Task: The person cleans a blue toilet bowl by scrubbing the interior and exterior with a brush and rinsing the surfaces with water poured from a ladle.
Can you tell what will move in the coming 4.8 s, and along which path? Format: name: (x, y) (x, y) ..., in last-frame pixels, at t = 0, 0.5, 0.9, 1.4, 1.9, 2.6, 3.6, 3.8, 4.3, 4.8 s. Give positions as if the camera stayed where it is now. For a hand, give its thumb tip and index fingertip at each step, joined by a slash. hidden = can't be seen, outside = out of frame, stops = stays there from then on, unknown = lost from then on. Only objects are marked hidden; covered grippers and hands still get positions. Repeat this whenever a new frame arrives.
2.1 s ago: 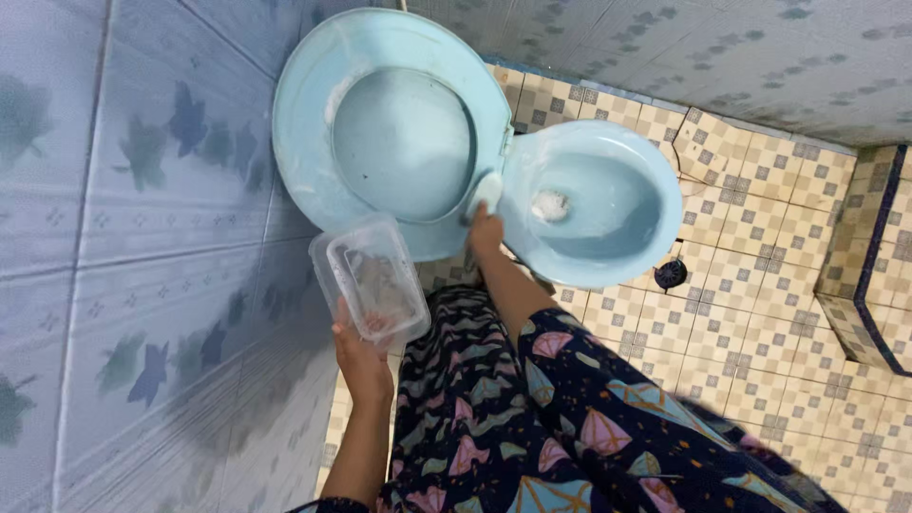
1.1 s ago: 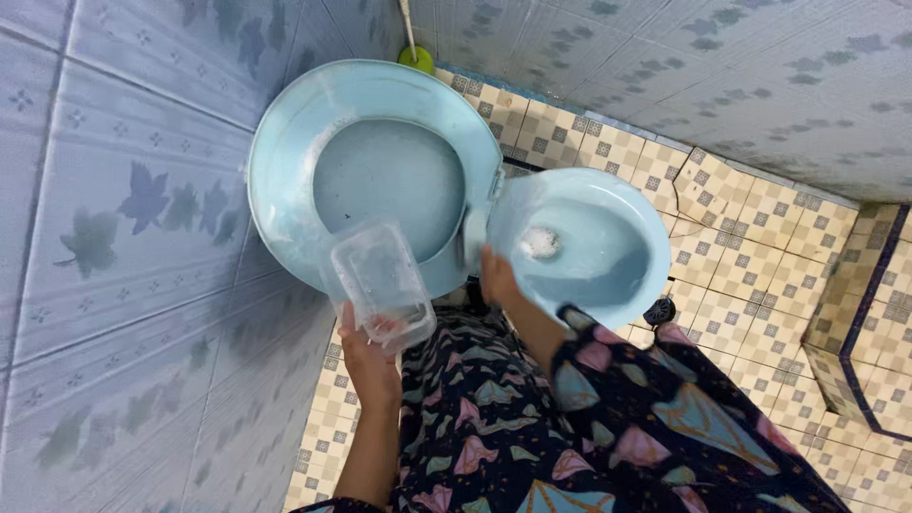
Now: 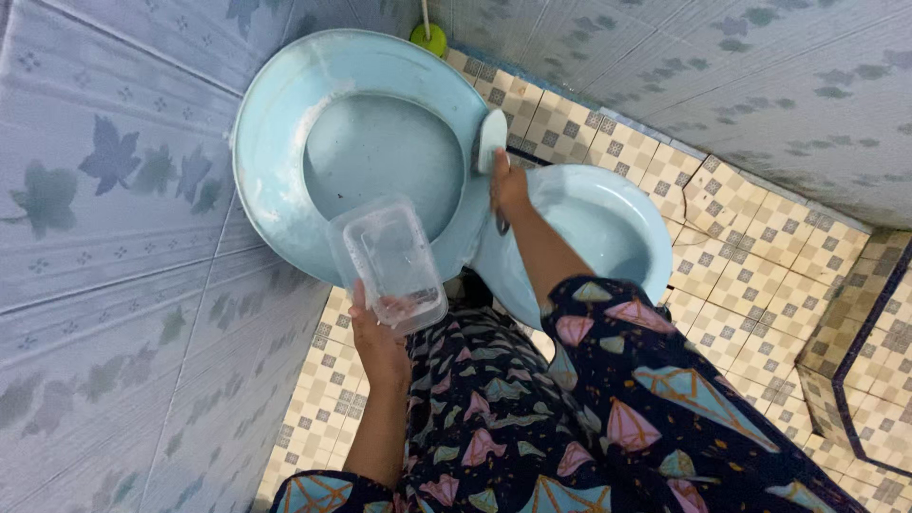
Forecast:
clear plastic container: (388, 265) (395, 262) (399, 267) (392, 268) (394, 267) (401, 263) (393, 304) (395, 309) (392, 292) (382, 269)
pale scrub brush with grey handle: (493, 148) (505, 170) (487, 235) (505, 187) (511, 151) (509, 171) (467, 270) (490, 199) (332, 73) (399, 72)
left hand: (352, 308)/(364, 280) (357, 302)/(369, 275) (361, 305)/(373, 278) (351, 309)/(366, 283) (354, 306)/(367, 277) (358, 299)/(376, 271) (347, 335)/(366, 308) (348, 337)/(366, 307) (348, 325)/(363, 297) (339, 307)/(354, 280)
right hand: (502, 155)/(496, 193) (510, 176)/(509, 204) (491, 234)/(491, 264) (506, 188)/(504, 224) (515, 153)/(510, 186) (513, 172)/(508, 201) (469, 277)/(470, 306) (493, 205)/(496, 225) (356, 83)/(381, 86) (412, 76)/(429, 89)

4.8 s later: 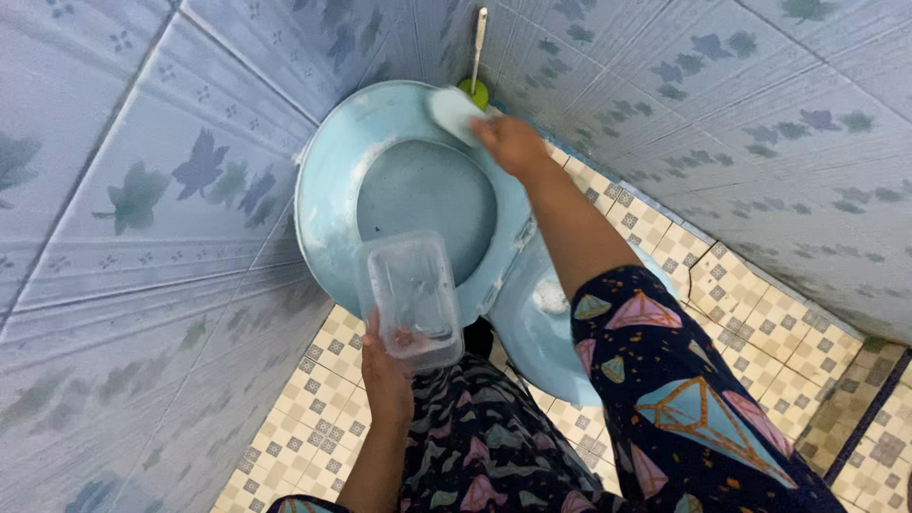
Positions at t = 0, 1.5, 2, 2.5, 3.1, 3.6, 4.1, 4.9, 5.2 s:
clear plastic container: (412, 302) (515, 449) outside outside outside (759, 362) (789, 300) (715, 321) (668, 302)
pale scrub brush with grey handle: (459, 117) outside outside outside outside outside outside (855, 383) (791, 336)
left hand: (365, 336)/(380, 309) (466, 502)/(473, 450) outside outside outside/(742, 500) (725, 428)/(706, 384) (797, 377)/(741, 337) (730, 392)/(682, 356) (688, 367)/(642, 335)
right hand: (472, 123)/(482, 136) outside outside outside outside outside outside (898, 387)/(867, 354) (859, 345)/(830, 290)

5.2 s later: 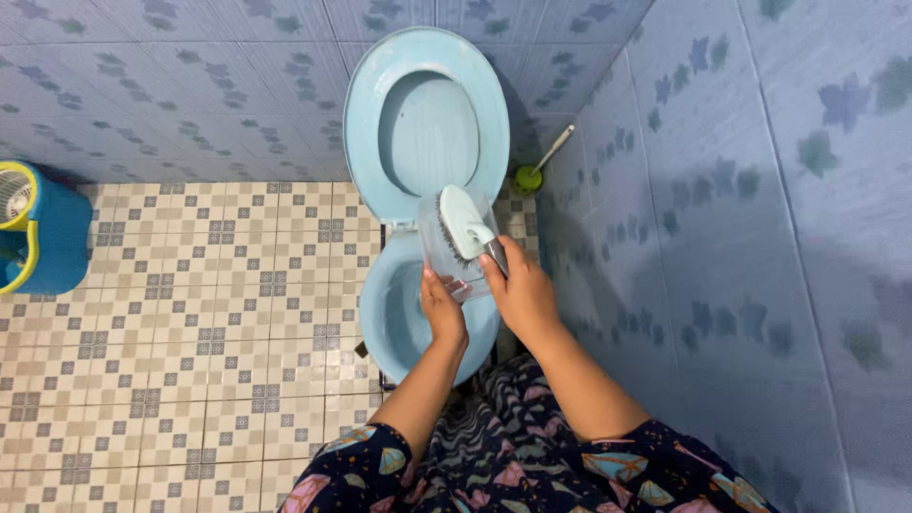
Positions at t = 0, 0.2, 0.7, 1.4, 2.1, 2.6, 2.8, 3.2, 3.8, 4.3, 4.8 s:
clear plastic container: (457, 245) (460, 221) (447, 191) (453, 195) (449, 217) (453, 231) (452, 233) (449, 235) (447, 243) (448, 236) (422, 219)
pale scrub brush with grey handle: (466, 225) (476, 180) (508, 133) (495, 117) (489, 189) (489, 140) (481, 198) (498, 147) (488, 176) (481, 85) (466, 152)
left hand: (427, 273)/(431, 259) (431, 246)/(432, 235) (422, 217)/(421, 209) (431, 217)/(430, 208) (427, 235)/(427, 229) (430, 251)/(430, 245) (428, 252)/(428, 246) (426, 254)/(427, 247) (423, 262)/(424, 255) (424, 255)/(425, 248) (399, 242)/(400, 235)
right hand: (484, 260)/(502, 238) (495, 216)/(507, 199) (514, 147)/(524, 154) (506, 131)/(514, 143) (497, 203)/(501, 217) (496, 157)/(495, 167) (488, 209)/(490, 223) (502, 161)/(496, 179) (491, 192)/(492, 204) (488, 93)/(504, 103) unknown

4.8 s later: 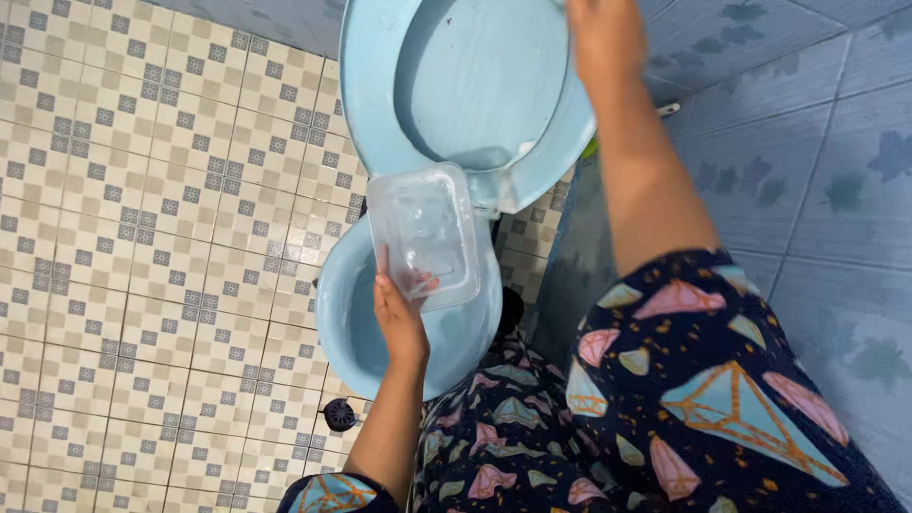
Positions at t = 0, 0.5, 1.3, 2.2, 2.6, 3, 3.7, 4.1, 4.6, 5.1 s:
clear plastic container: (425, 238) (408, 271) (376, 288) (366, 300) (372, 300) (368, 302) (380, 297) (391, 295) (399, 299) (385, 301)
pale scrub brush with grey handle: (521, 123) (473, 196) (415, 197) (468, 225) (395, 204) (413, 211) (405, 207) (499, 233) (441, 222) (396, 208)
left hand: (378, 276)/(384, 246) (363, 305)/(370, 277) (331, 329)/(342, 299) (322, 341)/(331, 311) (327, 340)/(337, 309) (322, 341)/(334, 310) (334, 334)/(346, 304) (344, 329)/(356, 300) (353, 332)/(364, 303) (341, 337)/(350, 307)

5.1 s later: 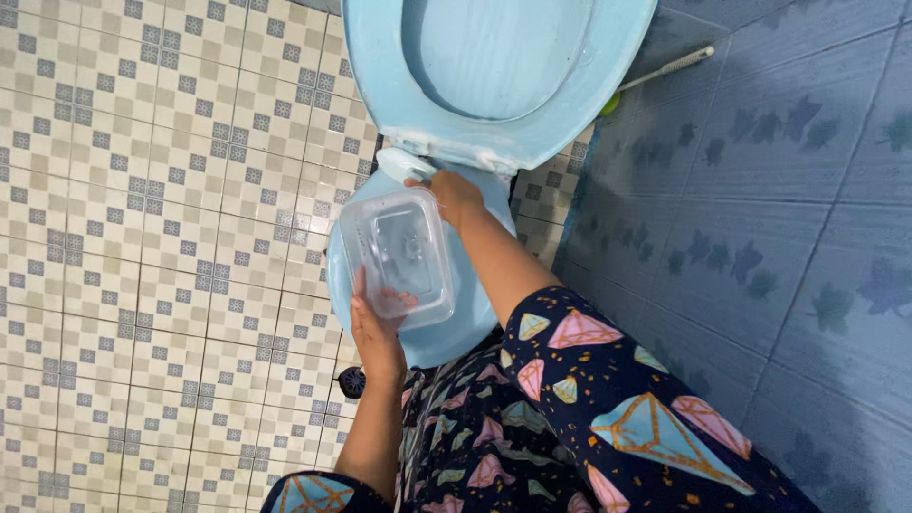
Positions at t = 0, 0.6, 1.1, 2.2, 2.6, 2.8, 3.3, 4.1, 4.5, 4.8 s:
clear plastic container: (398, 259) (396, 265) (393, 268) (399, 255) (390, 252) (394, 254) (390, 250) (420, 219) (473, 210) (497, 196)
pale scrub brush with grey handle: (406, 167) (422, 172) (469, 185) (461, 143) (464, 143) (544, 145) (367, 7) (597, 69) outside (600, 28)
left hand: (353, 296)/(362, 267) (348, 303)/(359, 272) (343, 305)/(357, 275) (346, 291)/(360, 261) (340, 291)/(353, 260) (344, 292)/(358, 261) (339, 290)/(352, 260) (368, 249)/(383, 223) (422, 235)/(432, 211) (449, 222)/(455, 198)
right hand: (413, 185)/(440, 197) (426, 187)/(459, 197) (462, 198)/(487, 215) (464, 173)/(493, 177) (469, 171)/(496, 175) (538, 174)/(562, 184) (374, 42)/(408, 52) (595, 102)/(584, 134) outside/(611, 34) (594, 65)/(596, 86)

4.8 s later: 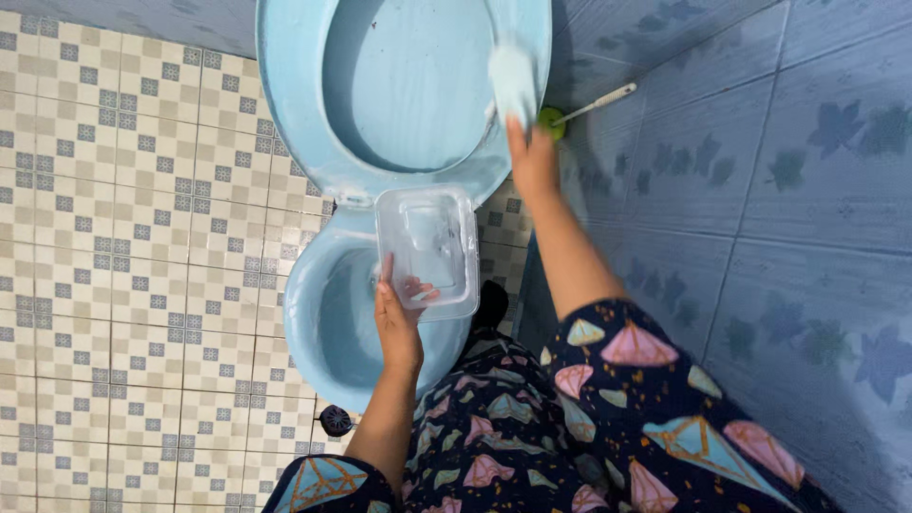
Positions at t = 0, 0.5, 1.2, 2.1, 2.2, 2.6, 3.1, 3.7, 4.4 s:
clear plastic container: (428, 252) (427, 250) (429, 243) (377, 252) (373, 249) (347, 292) (350, 291) (346, 310) (375, 298)
pale scrub brush with grey handle: (513, 86) outside outside (387, 111) (374, 123) (326, 167) (367, 186) (451, 199) (525, 77)
left hand: (380, 284)/(390, 256) (380, 285)/(389, 256) (381, 279)/(389, 249) (329, 297)/(341, 262) (323, 298)/(335, 264) (306, 333)/(313, 305) (307, 330)/(316, 301) (300, 352)/(312, 319) (327, 336)/(339, 304)
right hand: (510, 121)/(520, 135) (495, 29)/(519, 52) (525, 6)/(530, 51) unknown

